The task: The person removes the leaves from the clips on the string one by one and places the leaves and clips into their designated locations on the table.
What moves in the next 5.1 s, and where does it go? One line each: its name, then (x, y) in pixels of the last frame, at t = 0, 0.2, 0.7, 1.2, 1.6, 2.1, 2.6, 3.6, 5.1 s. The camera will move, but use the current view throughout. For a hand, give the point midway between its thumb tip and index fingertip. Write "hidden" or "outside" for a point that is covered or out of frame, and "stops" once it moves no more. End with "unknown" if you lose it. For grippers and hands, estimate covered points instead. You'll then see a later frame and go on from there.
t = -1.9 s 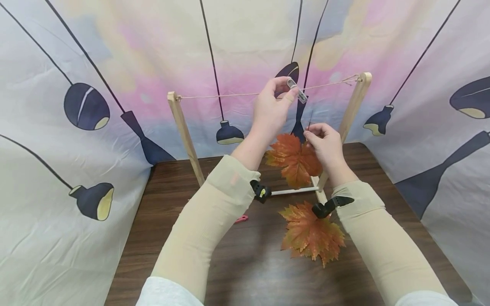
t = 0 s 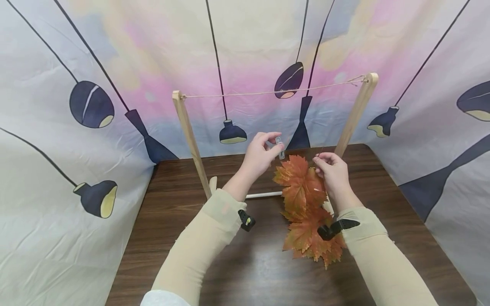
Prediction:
orange maple leaf: (301, 182) (301, 183) (302, 188) (303, 191) (304, 193) (305, 196) (305, 201) (308, 212) (310, 220)
gray clothespin clip: (280, 148) (282, 152) (277, 161) (271, 168) (271, 171) (269, 175) (265, 183) (261, 194) (258, 213)
left hand: (277, 139) (274, 145) (268, 157) (263, 165) (261, 170) (258, 174) (254, 183) (252, 196) (249, 213)
right hand: (311, 158) (311, 159) (313, 164) (314, 167) (316, 168) (316, 172) (318, 177) (323, 188) (326, 197)

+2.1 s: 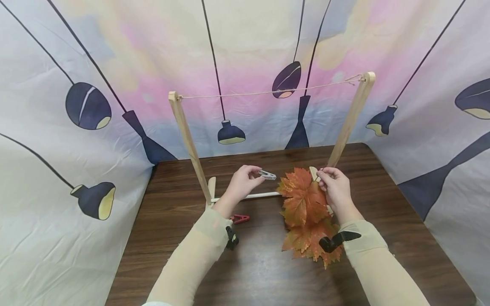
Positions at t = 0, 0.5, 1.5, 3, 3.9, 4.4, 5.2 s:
orange maple leaf: (303, 196) (304, 201) (306, 212) (309, 220) (307, 222) (307, 226) (308, 230)
gray clothespin clip: (267, 175) (263, 183) (260, 194) (257, 213) (255, 217) stops
left hand: (257, 174) (253, 183) (251, 196) (248, 214) (245, 220) stops
right hand: (315, 172) (316, 176) (321, 188) (325, 196) (323, 199) (321, 202) (321, 209)

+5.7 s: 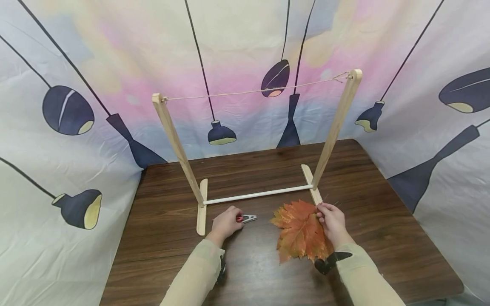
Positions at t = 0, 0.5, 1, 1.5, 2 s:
left hand: (237, 221) (237, 221) (238, 221) (236, 216) (229, 212)
right hand: (314, 206) (315, 207) (316, 207) (318, 206) (323, 200)

